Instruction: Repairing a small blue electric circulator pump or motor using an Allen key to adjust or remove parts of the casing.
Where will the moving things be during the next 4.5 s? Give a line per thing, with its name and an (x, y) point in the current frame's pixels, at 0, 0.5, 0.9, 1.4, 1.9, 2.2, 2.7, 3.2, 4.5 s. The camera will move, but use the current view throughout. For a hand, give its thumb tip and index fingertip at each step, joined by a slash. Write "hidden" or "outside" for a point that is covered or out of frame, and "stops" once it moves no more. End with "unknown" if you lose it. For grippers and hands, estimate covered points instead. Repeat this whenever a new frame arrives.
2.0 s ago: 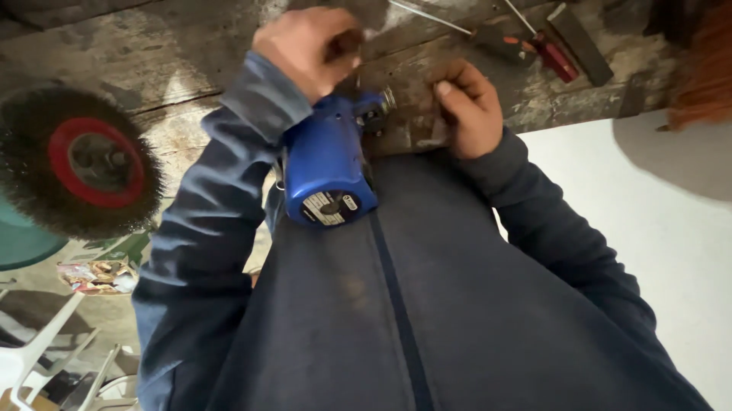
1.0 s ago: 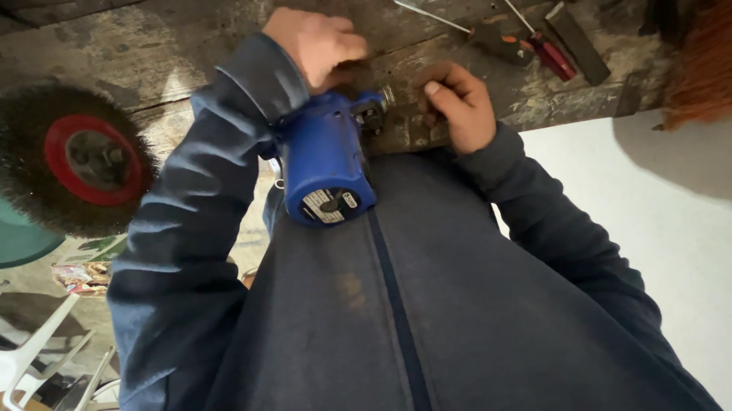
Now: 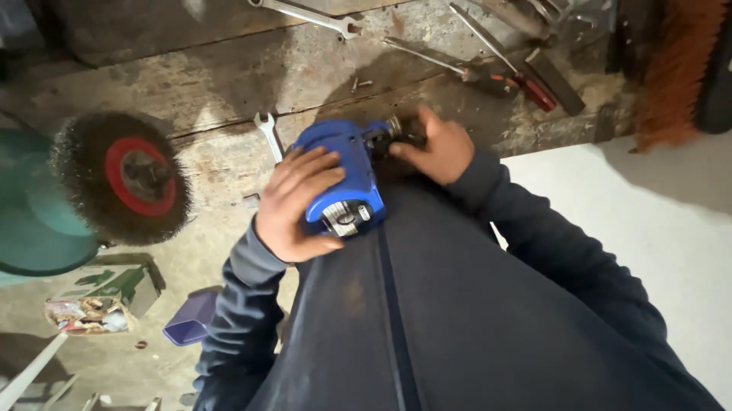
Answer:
blue circulator pump: (341, 174) (341, 171) (317, 145) (340, 173) (347, 178) (348, 178) (347, 173) (343, 165) (319, 178)
silver Allen key: hidden hidden (421, 136) (411, 149) (404, 160) (396, 161) (394, 160) (400, 156) (368, 164)
left hand: (342, 231)/(338, 172) (343, 199)/(331, 143) (295, 148)/(298, 105) (334, 194)/(321, 143) (358, 215)/(340, 168) (358, 218)/(340, 170) (369, 222)/(366, 186) (369, 181)/(362, 158) (315, 248)/(273, 215)
right hand: (395, 149)/(410, 119) (395, 142)/(399, 109) (429, 124)/(417, 130) (466, 164)/(481, 154) (417, 167)/(415, 158) (409, 170)/(407, 161) (406, 168)/(405, 158) (415, 163)/(411, 158) (382, 174)/(382, 163)

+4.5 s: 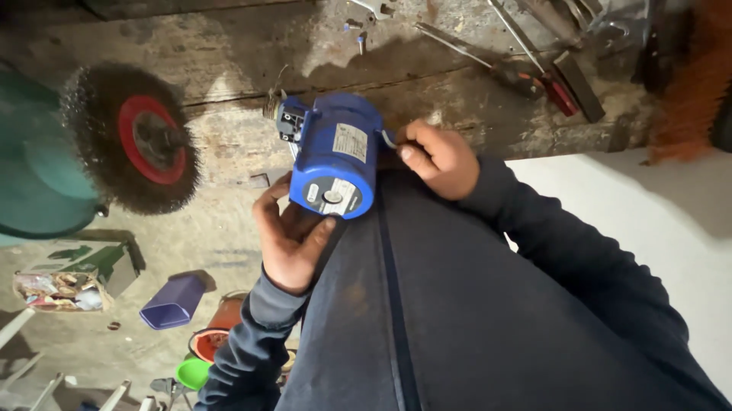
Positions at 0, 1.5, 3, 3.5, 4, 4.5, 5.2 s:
blue circulator pump: (335, 154) (353, 152) (344, 142) (358, 148) (345, 160) (352, 157) (353, 157)
silver Allen key: (390, 142) (390, 146) hidden (368, 117) (366, 112) (408, 160) (387, 150)
left hand: (329, 225)/(288, 187) (371, 184)/(355, 148) (402, 192)/(393, 182) (410, 191)/(404, 181) (336, 221)/(329, 174) (349, 211)/(341, 176) (365, 198)/(353, 130)
right hand: (404, 153)/(404, 142) (398, 157)/(402, 147) (400, 128)/(405, 129) (379, 132)/(367, 124) (355, 115)/(359, 115) (410, 163)/(416, 158) (400, 162)/(392, 147)

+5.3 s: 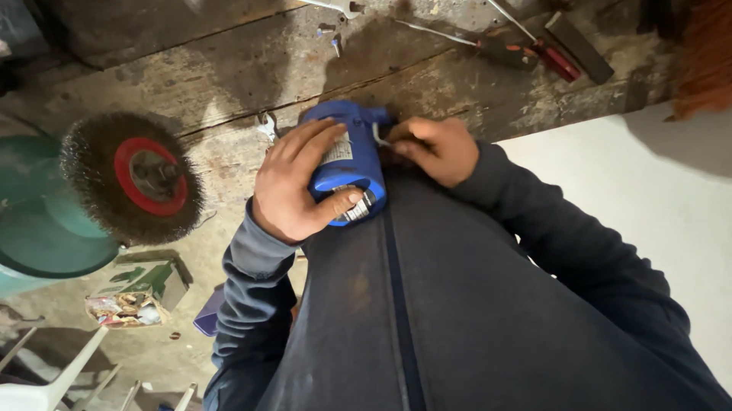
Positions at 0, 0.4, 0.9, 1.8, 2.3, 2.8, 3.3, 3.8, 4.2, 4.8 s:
blue circulator pump: (344, 161) (346, 161) (345, 161) (333, 172) (340, 170) (343, 168) (340, 169) stops
silver Allen key: (381, 140) (373, 140) (368, 139) (304, 134) (386, 140) (384, 149) (383, 148) (383, 144) (351, 128) (335, 134)
left hand: (361, 197)/(339, 129) (357, 197)/(340, 124) (357, 199)/(343, 126) (273, 179)/(257, 129) (302, 171)/(304, 138) (304, 170)/(310, 142) (304, 172)/(311, 145) (306, 172)/(314, 148) (302, 174)/(299, 140) (294, 167)/(282, 131)
right hand: (397, 149)/(389, 141) (391, 145)/(384, 140) (381, 146)/(379, 139) (307, 144)/(314, 127) (411, 142)/(419, 131) (407, 159)/(417, 157) (404, 157)/(409, 156) (407, 152)/(422, 147) (338, 123)/(335, 100) (288, 120)/(294, 117)

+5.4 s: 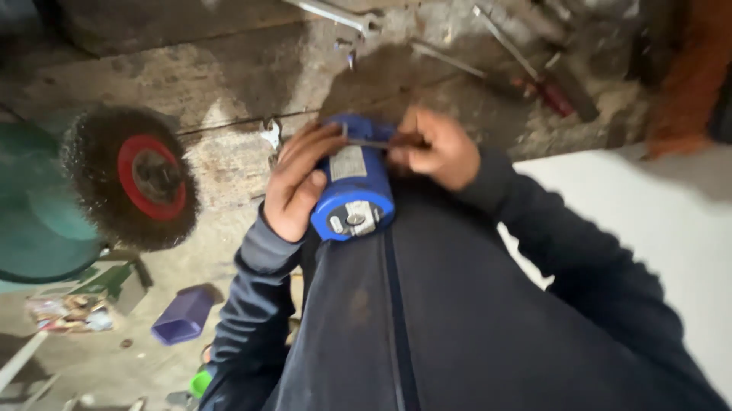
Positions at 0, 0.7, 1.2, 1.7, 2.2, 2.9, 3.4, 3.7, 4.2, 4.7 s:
silver Allen key: (371, 143) (385, 144) (386, 144) (388, 143) (386, 141) (347, 143) (394, 142) (387, 147) (390, 147) hidden
left hand: (318, 177)/(330, 135) (353, 187)/(353, 129) (351, 187)/(356, 126) (354, 184)/(357, 121) (350, 185)/(350, 115) (252, 130)/(272, 99) (319, 142)/(324, 115) (320, 143)/(326, 118) (317, 142)/(324, 120) (287, 127)/(300, 108)
right hand: (397, 155)/(404, 145) (407, 159)/(415, 153) (410, 156)/(417, 148) (413, 157)/(418, 150) (411, 150)/(417, 145) (312, 137)/(299, 130) (427, 149)/(430, 141) (413, 162)/(404, 157) (415, 162)/(413, 160) (323, 135)/(311, 131)

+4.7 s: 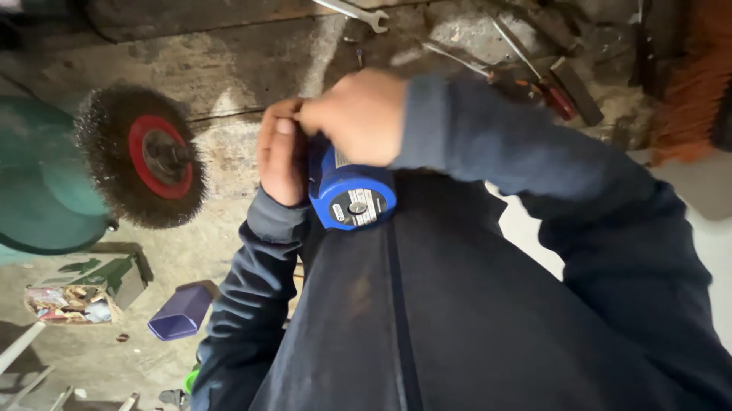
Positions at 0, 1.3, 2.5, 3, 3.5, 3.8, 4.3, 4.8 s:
left hand: (295, 125)/(309, 107) (311, 125)/(322, 118) (314, 129)/(321, 119) (298, 127)/(311, 127) (309, 126)/(315, 121) (308, 123)/(310, 106) (314, 127)/(317, 113) (314, 126)/(317, 114)
right hand: (330, 135)/(318, 130) (422, 156)/(419, 149) (418, 156)/(422, 154) (325, 146)/(334, 130) (323, 129)/(330, 123) (335, 140)/(337, 133) (411, 134)/(416, 132) (413, 169)/(409, 167)

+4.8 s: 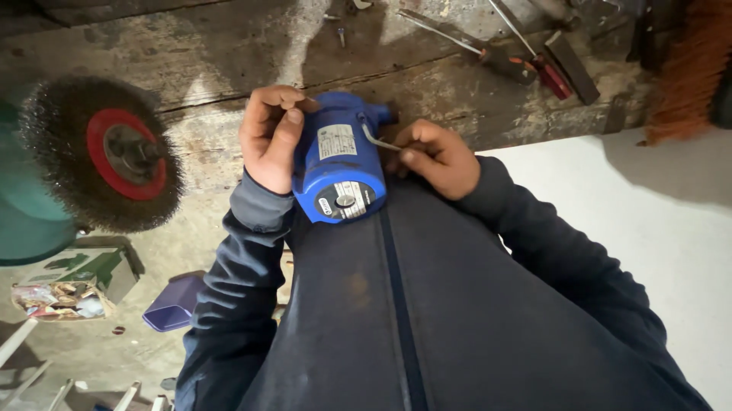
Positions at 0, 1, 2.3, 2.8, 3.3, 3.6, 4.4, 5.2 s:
blue circulator pump: (339, 156) (340, 161) (338, 156) (333, 158) (335, 156) (347, 162) (342, 166) (346, 174)
silver Allen key: (382, 144) (341, 109) (382, 139) (374, 101) (367, 134) (384, 156) (385, 143) (355, 140)
left hand: (295, 112)/(298, 99) (290, 114)/(297, 102) (293, 111)/(296, 96) (288, 118)/(291, 102) (306, 131)/(309, 107) (339, 158)/(350, 116) (346, 161)/(361, 120) (329, 155)/(344, 126)
right hand: (406, 155)/(401, 153) (338, 100)/(330, 86) (404, 154)/(395, 150) (375, 69)/(360, 79) (398, 146)/(396, 133) (398, 167)/(408, 165) (403, 153)/(411, 155) (354, 128)/(355, 124)

